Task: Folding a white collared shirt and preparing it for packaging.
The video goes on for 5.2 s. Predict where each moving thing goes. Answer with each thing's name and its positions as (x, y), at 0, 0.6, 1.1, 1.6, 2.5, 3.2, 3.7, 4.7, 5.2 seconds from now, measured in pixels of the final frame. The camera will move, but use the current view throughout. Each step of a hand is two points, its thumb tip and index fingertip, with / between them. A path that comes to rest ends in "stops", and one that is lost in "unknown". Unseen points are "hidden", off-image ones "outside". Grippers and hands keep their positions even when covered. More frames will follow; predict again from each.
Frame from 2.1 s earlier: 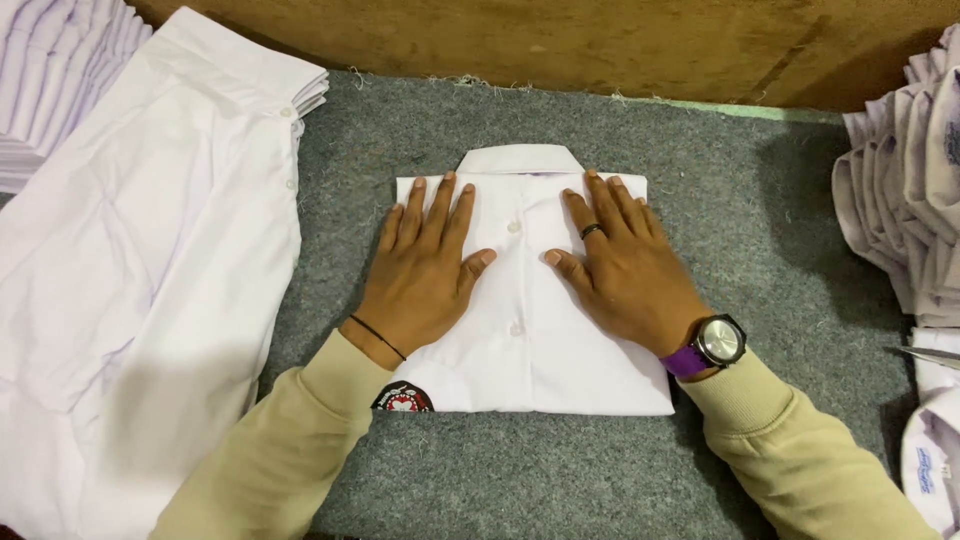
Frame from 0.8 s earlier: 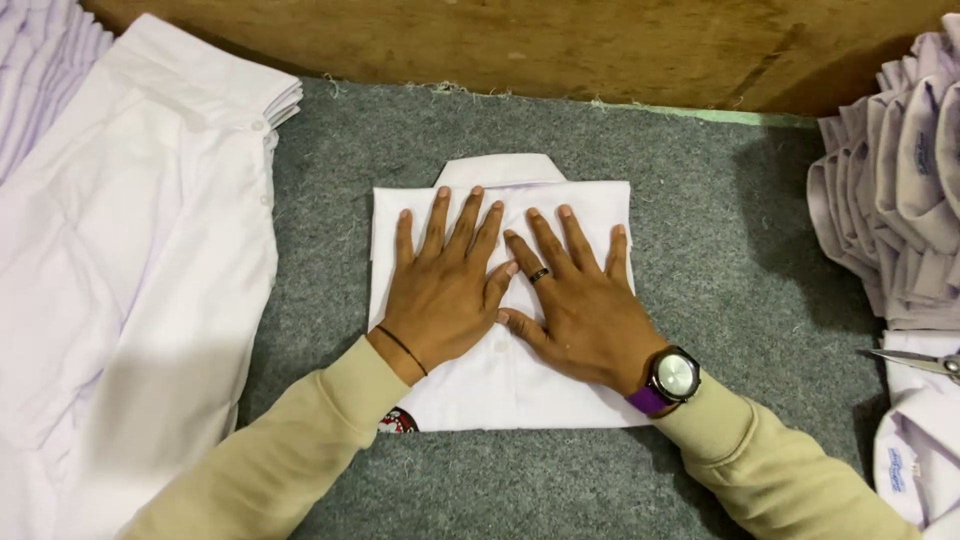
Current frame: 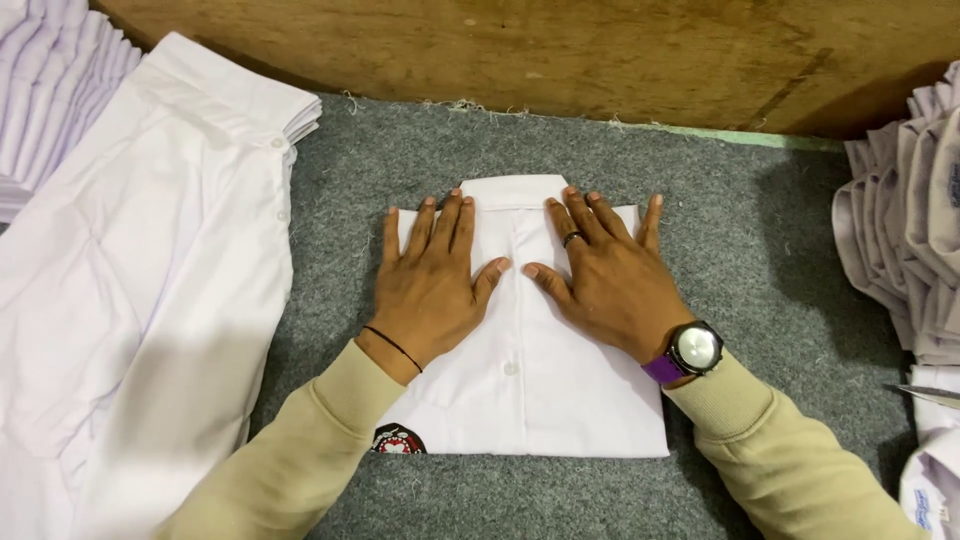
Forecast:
left hand: (505, 259)/(468, 204) (499, 261)/(467, 191) (385, 223)/(386, 220) (389, 231)/(388, 230) (390, 437)/(376, 369) (380, 458)/(359, 406) (375, 459)/(357, 396) (521, 481)/(527, 379) (571, 418)/(585, 321)
right hand: (529, 265)/(549, 205) (531, 248)/(553, 191) (634, 200)/(633, 195) (625, 214)/(629, 201) (466, 212)/(454, 192) (368, 222)/(392, 220) (368, 223)/(392, 205) (527, 466)/(525, 363) (641, 326)/(642, 270)

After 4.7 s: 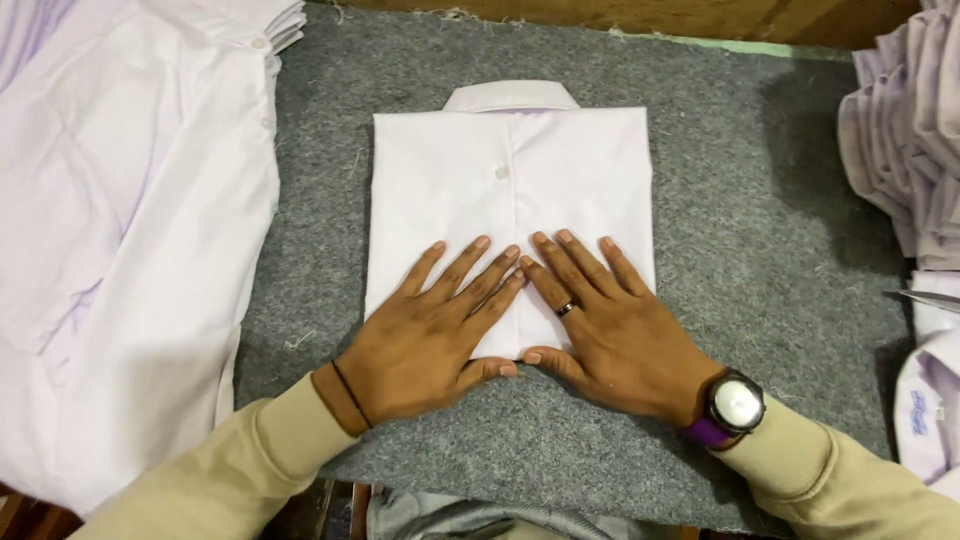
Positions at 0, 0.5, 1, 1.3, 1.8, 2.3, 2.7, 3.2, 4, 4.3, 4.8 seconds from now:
folded white collared shirt with badge: (511, 231) (511, 231) (515, 224) (513, 227) (512, 229) (505, 232) (492, 232) (500, 230) (488, 233) (496, 230) (522, 230)
left hand: (518, 374)/(524, 275) (569, 308)/(583, 207) (668, 122)/(667, 100) (663, 107)/(673, 107) (670, 97)/(677, 89) (656, 100)/(636, 97) (642, 105)/(618, 111) (640, 108)/(611, 114) (639, 107)/(610, 115) (650, 102)/(622, 104) (565, 324)/(581, 244)
right hand: (524, 359)/(521, 258) (641, 213)/(643, 158) (653, 337)/(660, 340) (667, 297)/(667, 271) (660, 158)/(654, 159) (652, 163)/(665, 153) (658, 253)/(662, 214) (661, 347)/(693, 338) (597, 415)/(640, 325) (623, 431)/(647, 355) (586, 313)/(584, 236)

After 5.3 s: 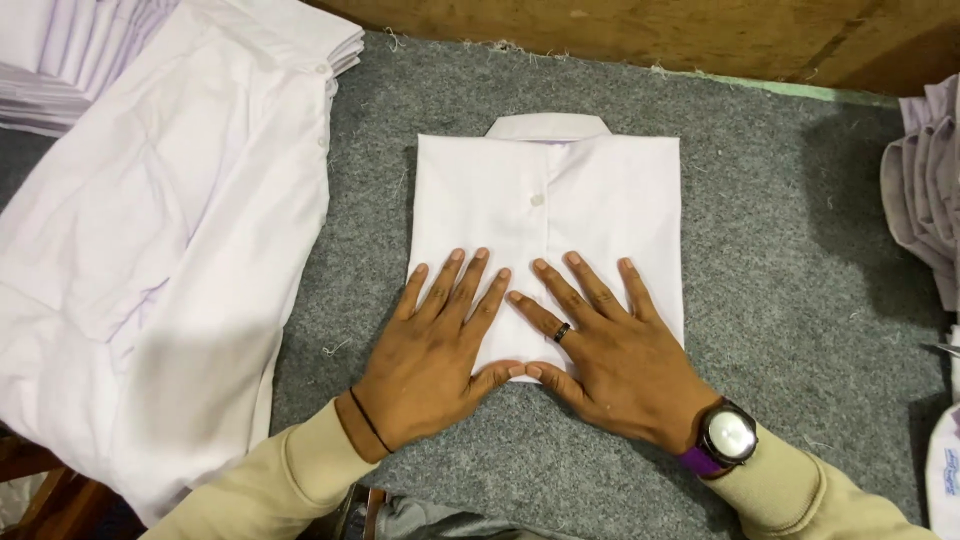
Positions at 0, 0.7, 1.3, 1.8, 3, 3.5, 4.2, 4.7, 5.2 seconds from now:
left hand: (520, 365)/(508, 274) (544, 148)/(528, 141) (540, 134)/(531, 139) (555, 133)/(544, 133) (522, 108)/(486, 131) (569, 173)/(568, 122) (572, 171)/(570, 123) (455, 141)/(430, 162) (441, 144)/(438, 146)
right hand: (528, 371)/(512, 291) (576, 158)/(581, 141) (580, 140)/(589, 139) (581, 128)/(601, 141) (558, 154)/(559, 124) (593, 188)/(595, 167) (636, 297)/(628, 259) (668, 155)/(680, 152) (679, 157)/(694, 144)

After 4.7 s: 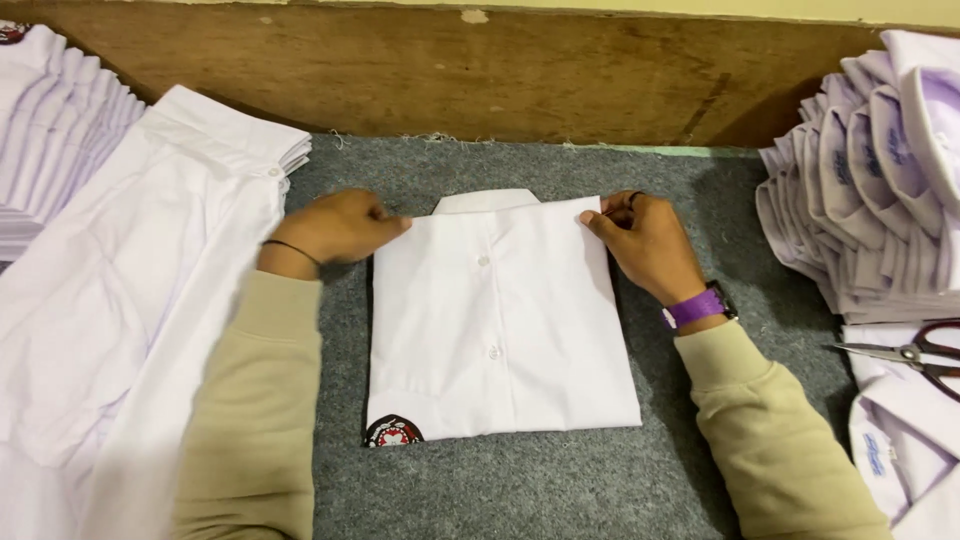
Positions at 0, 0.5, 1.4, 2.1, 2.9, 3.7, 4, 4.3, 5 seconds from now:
left hand: (403, 223)/(383, 242) (391, 226)/(388, 227) (486, 223)/(488, 188) (503, 245)/(501, 206) (387, 236)/(371, 230) (394, 272)/(376, 221) (398, 267)/(383, 223) (397, 263)/(376, 213) (380, 256)/(357, 210)
right hand: (587, 215)/(597, 211) (598, 216)/(607, 203) (535, 260)/(525, 222) (499, 272)/(527, 223) (440, 399)/(432, 341) (476, 259)/(480, 252) (413, 216)/(414, 210) (477, 132)/(477, 142) (402, 244)/(403, 226)

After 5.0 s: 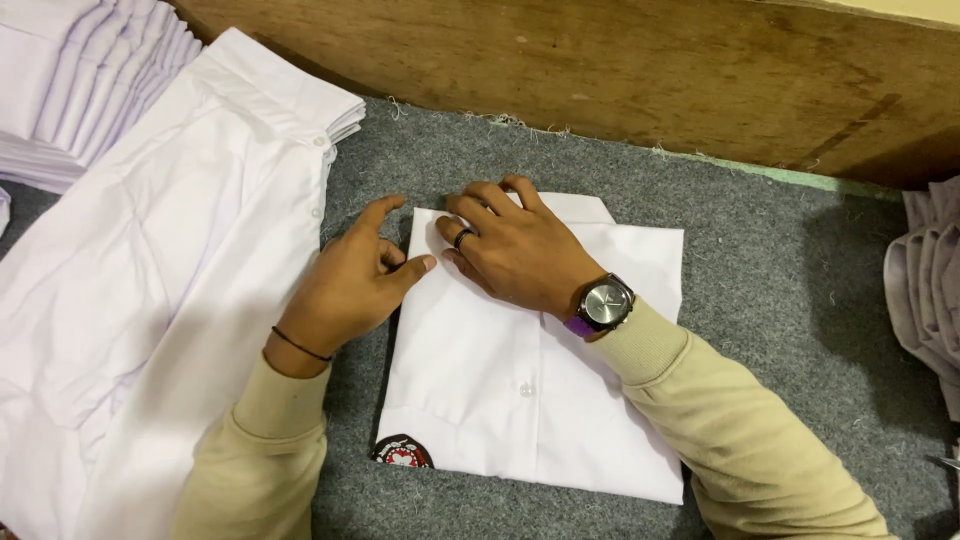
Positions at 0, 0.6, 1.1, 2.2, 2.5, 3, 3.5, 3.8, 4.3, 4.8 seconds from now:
left hand: (421, 261)/(404, 201) (411, 236)/(392, 199) (408, 241)/(400, 220) (426, 242)/(416, 219) (424, 230)/(434, 228) (433, 244)/(405, 210) (496, 277)/(485, 218) (508, 346)/(502, 269) (434, 217)/(395, 175) (414, 213)/(409, 202)
right hand: (447, 251)/(450, 230) (450, 248)/(446, 234) (470, 229)/(460, 241) (489, 220)/(498, 214) (494, 207)/(518, 220) (495, 211)/(521, 209) (490, 311)/(502, 248) (513, 296)/(513, 235) (642, 251)/(661, 235) (656, 248)/(673, 218)

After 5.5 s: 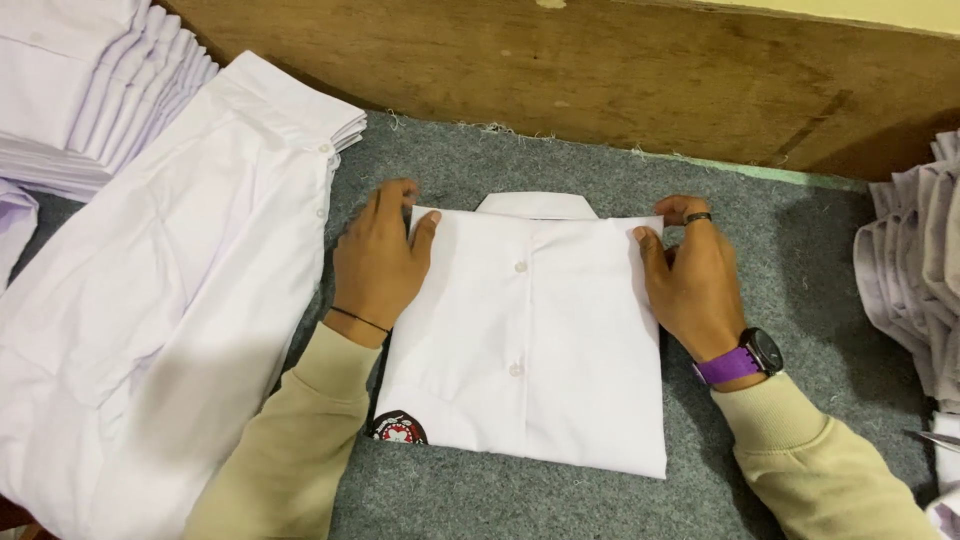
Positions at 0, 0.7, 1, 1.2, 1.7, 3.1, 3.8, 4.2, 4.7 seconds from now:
left hand: (436, 218)/(415, 196) (532, 309)/(529, 237) (525, 337)/(504, 236) (537, 404)/(519, 270) (535, 420)/(510, 265) (416, 270)/(412, 240) (422, 244)/(422, 254) (423, 243)/(410, 198) (434, 254)/(445, 221)
right hand: (646, 231)/(665, 213) (547, 301)/(580, 234) (542, 312)/(555, 273) (524, 338)/(533, 271) (507, 380)/(505, 294) (474, 447)/(454, 365) stops

